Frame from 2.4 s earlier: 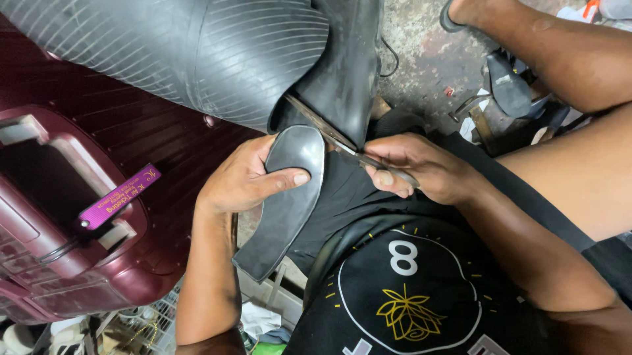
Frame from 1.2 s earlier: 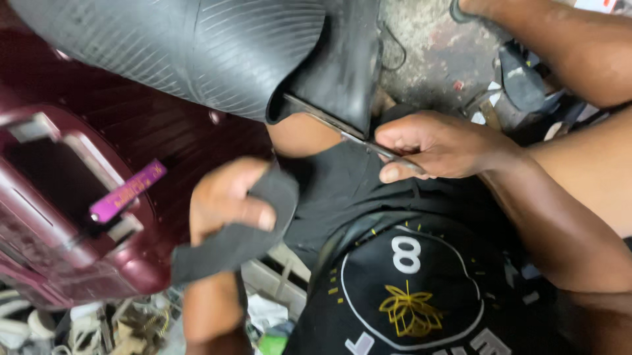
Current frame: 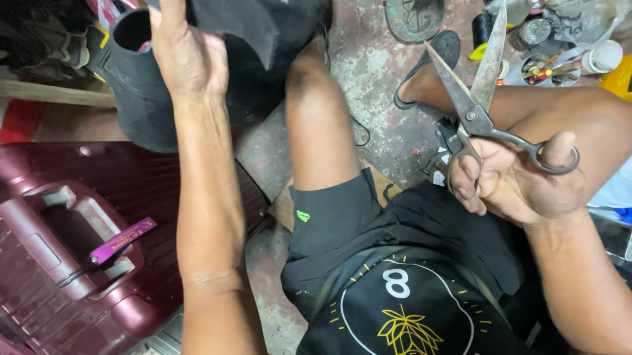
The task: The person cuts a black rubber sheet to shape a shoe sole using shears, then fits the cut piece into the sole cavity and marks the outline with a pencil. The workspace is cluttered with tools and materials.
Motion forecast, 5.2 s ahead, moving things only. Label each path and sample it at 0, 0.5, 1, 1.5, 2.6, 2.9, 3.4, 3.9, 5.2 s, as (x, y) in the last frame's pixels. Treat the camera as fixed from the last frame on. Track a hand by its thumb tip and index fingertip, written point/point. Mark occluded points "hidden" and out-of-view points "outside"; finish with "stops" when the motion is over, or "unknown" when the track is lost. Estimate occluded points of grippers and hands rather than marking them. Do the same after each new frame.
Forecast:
large metal shears: (476, 118) (438, 107) (414, 108) (427, 17) (526, 7) outside (558, 2) (504, 33) (395, 117)
large black rubber sheet: (232, 64) (236, 69) (252, 73) (252, 61) stops
new black rubber sole piece: (237, 22) (196, 39) (235, 133) (312, 38) outside outside (464, 1) (423, 54) (343, 48)
left hand: outside (165, 18)/(167, 8) (211, 114)/(208, 109) (281, 21)/(277, 13) (449, 19)/(460, 4) (415, 28)/(471, 26) (412, 27)/(468, 25) (376, 4)/(397, 1) (279, 10)/(335, 1)
right hand: (579, 142)/(482, 190) (517, 135)/(440, 165) (468, 123)/(414, 152) (408, 92)/(395, 63) (494, 51)/(492, 45) (509, 45)/(510, 38) (510, 54)/(513, 47) (470, 84)/(473, 77) (392, 123)/(402, 126)

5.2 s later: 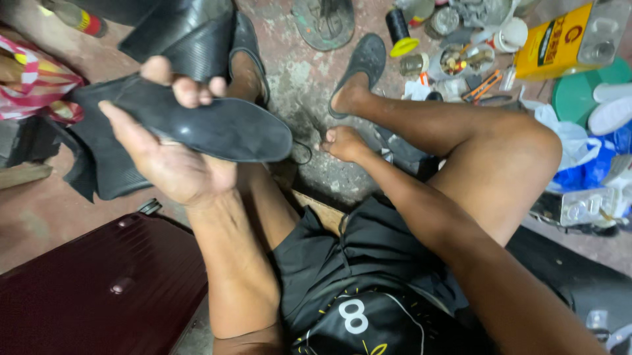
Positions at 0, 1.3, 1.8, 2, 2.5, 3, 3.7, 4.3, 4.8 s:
large metal shears: (318, 135) (333, 147) stops
new black rubber sole piece: (202, 123) (236, 120) (262, 114) (264, 109) (288, 114) (306, 130) (295, 128) (302, 130) (307, 134)
old worn sole with sticker: hidden hidden hidden hidden (527, 35) (296, 118) (300, 124) (306, 135) (306, 134)
left hand: (103, 107)/(169, 81) (118, 110)/(207, 92) (157, 73)/(240, 64) (159, 71)/(244, 60) (189, 67)/(273, 62) (214, 72)/(291, 58) (223, 71)/(289, 70) (208, 85)/(299, 77) (258, 87)/(300, 68)
right hand: (314, 146)/(326, 146) (458, 124)/(452, 109) (412, 144)/(412, 147) (400, 157)/(401, 160) (525, 80)/(524, 86) (333, 139)/(338, 118) (337, 151)/(347, 125) (344, 154)/(348, 151) (346, 154)/(349, 154)

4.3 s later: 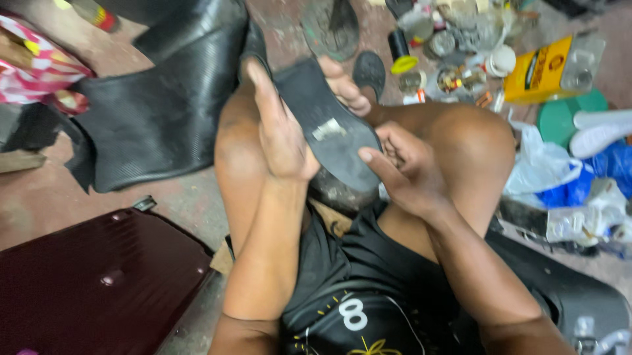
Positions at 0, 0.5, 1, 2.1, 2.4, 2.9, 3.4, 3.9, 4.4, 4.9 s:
new black rubber sole piece: (326, 125) (333, 130) (324, 123) (349, 98) (346, 98) (337, 120) (336, 120) (335, 112) (331, 109) (336, 95)
old worn sole with sticker: (330, 130) (330, 130) (321, 121) (350, 94) (348, 97) (336, 117) (333, 117) (332, 111) (332, 107) (340, 93)
left hand: (246, 73)/(333, 72) (296, 76)/(333, 64) (283, 64)/(321, 54) (362, 106)/(358, 87) (359, 110)/(357, 92) (318, 86)/(327, 80) (304, 80)/(323, 73) (300, 77)/(322, 73) (300, 75)/(313, 47) (336, 90)/(337, 84)
right hand: (362, 154)/(365, 151) (364, 153)/(366, 155) (359, 161)/(359, 155) (386, 141)/(383, 127) (381, 144)/(383, 129) (375, 156)/(376, 142) (376, 153)/(372, 144) (376, 151)/(378, 137) (376, 151)/(373, 138) (383, 142)/(374, 132)

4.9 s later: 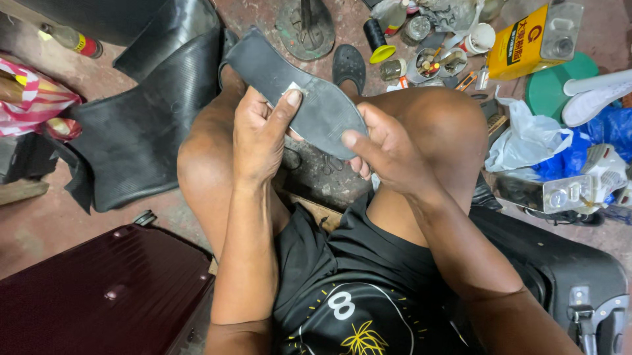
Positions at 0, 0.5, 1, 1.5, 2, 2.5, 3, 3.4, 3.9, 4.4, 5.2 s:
new black rubber sole piece: (299, 96) (295, 92) (285, 96) (279, 118) (320, 126) (358, 112) (422, 97) (397, 115) stops
old worn sole with sticker: (297, 95) (290, 91) (273, 92) (260, 104) (295, 107) (274, 111) (182, 118) (176, 129) (189, 107) (227, 78) (180, 83)
black heeled shoe with sole: hidden hidden hidden hidden hidden (577, 158) (463, 153) (434, 151) (479, 126) (441, 93) (429, 157)
left hand: (291, 93)/(295, 86) (290, 91)/(291, 80) (279, 97)/(279, 83) (270, 134)/(276, 109) (265, 149)/(230, 96) (412, 160)/(372, 82) (255, 79)/(259, 69) (250, 79)/(249, 66) (224, 83)/(264, 57) (231, 80)/(267, 63) (172, 68)/(250, 51)
right hand: (344, 138)/(337, 129) (347, 134)/(340, 122) (351, 142)/(347, 97) (355, 144)/(351, 102) (391, 144)/(380, 103) (431, 128)/(441, 48) (456, 94)/(450, 78) (416, 159)/(439, 141) (476, 144)/(475, 132) (452, 120)/(452, 117) (404, 127)/(424, 126)

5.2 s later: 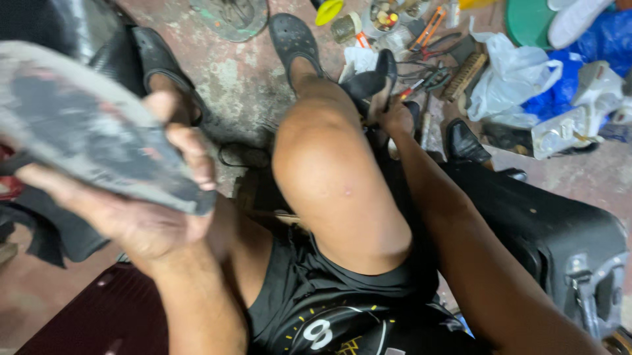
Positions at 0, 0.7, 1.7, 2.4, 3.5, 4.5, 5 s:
new black rubber sole piece: (363, 85) (363, 85) (363, 85) (358, 80) (127, 139) (146, 160) (148, 182)
old worn sole with sticker: (94, 128) (213, 78) (243, 95) stops
black heeled shoe without sole: (382, 87) (456, 65) (153, 239) (130, 119) (174, 132) (193, 142) (196, 150)
left hand: (22, 190)/(134, 115) (88, 157)/(215, 108) (146, 217)/(192, 172) (130, 168)/(137, 142) (108, 182)/(138, 137) (186, 204)/(153, 148) (186, 210)/(149, 155)
right hand: (374, 100)/(397, 92) (448, 113)/(421, 100) (298, 259)/(276, 231) (362, 74)/(364, 85) (121, 60)/(145, 55) (157, 94)/(168, 78) (177, 127)/(171, 105)

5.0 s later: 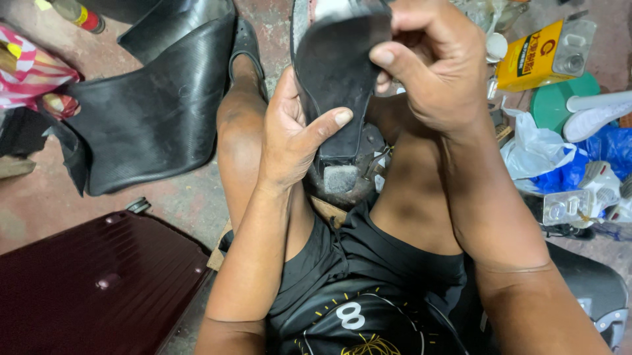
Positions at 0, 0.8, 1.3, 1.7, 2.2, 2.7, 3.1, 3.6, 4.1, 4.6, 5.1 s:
new black rubber sole piece: (339, 79) (337, 78) (359, 100) (364, 113) (371, 98) (376, 79) (372, 86) (369, 41) (416, 83) (492, 57) (434, 157)
black heeled shoe without sole: (331, 94) (323, 73) (345, 109) (349, 121) (356, 117) (330, 83) (322, 91) (316, 111) (318, 89) (294, 68) (458, 31)
left hand: (347, 114)/(330, 68) (347, 117)/(326, 64) (360, 145)/(344, 98) (364, 149)/(350, 104) (368, 133)/(363, 76) (339, 98)/(339, 53) (332, 108)/(340, 72) (298, 87)/(317, 79) (302, 81)/(317, 51) (285, 89)/(281, 71) (459, 81)/(436, 36)
right hand: (380, 46)/(386, 29) (370, 46)/outside (383, 64)/(375, 24) (389, 84)/(386, 57) (392, 31)/(395, 6) (413, 19)/outside (429, 19)/outside (446, 21)/outside outside/(461, 5) (604, 46)/(583, 42) (453, 156)/(453, 153)

